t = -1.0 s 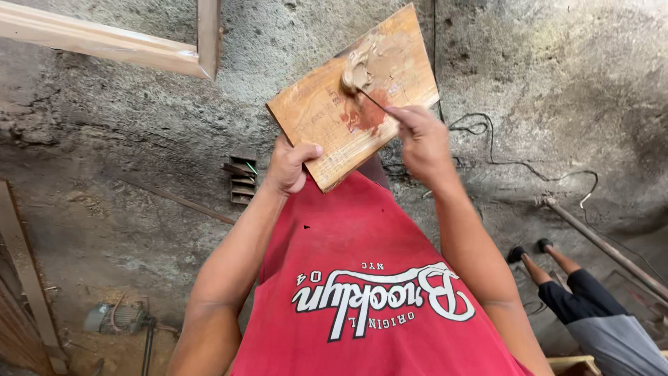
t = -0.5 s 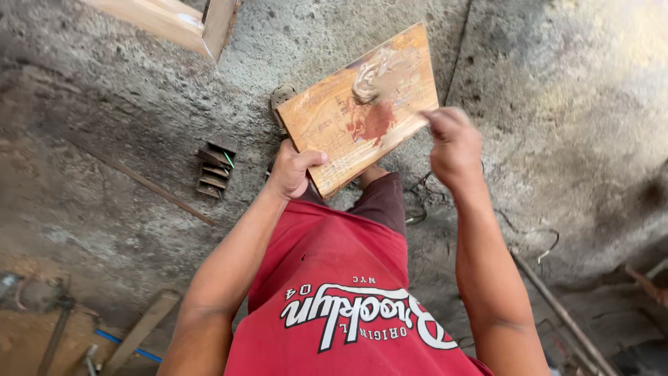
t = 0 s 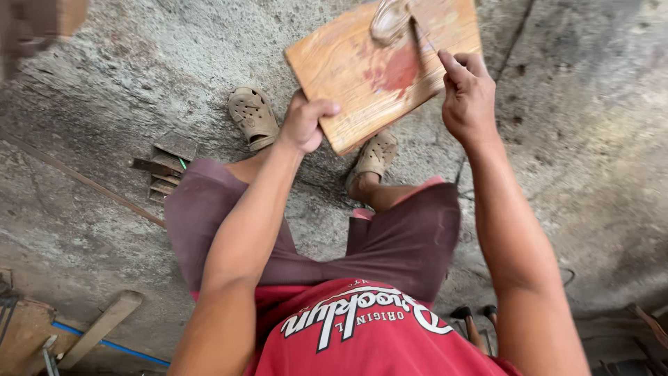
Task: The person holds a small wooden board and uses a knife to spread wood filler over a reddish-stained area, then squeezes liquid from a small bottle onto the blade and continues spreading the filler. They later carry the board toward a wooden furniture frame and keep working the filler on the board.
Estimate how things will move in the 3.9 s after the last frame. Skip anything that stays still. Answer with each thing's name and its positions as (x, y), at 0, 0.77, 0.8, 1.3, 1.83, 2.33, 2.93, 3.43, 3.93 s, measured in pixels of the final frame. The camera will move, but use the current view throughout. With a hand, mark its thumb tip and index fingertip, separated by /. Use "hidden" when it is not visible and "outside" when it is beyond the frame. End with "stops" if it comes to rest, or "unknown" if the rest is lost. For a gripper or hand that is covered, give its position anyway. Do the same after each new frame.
small wooden board with reddish stain: (383, 69) outside outside outside stops
black-handled knife: (434, 50) (418, 10) (416, 8) (431, 5) (417, 0) (410, 3) outside (400, 11) (410, 14)
left hand: (341, 102)/(348, 72) (325, 1)/outside outside (349, 64)/(355, 33) (362, 77)/(363, 46) (361, 78)/(367, 57) (355, 83)/(367, 59) (353, 82)/(364, 58) (348, 76)/(359, 55)
right hand: (454, 77)/(437, 49) (419, 7)/outside (418, 5)/outside outside outside outside outside outside (402, 4)/outside

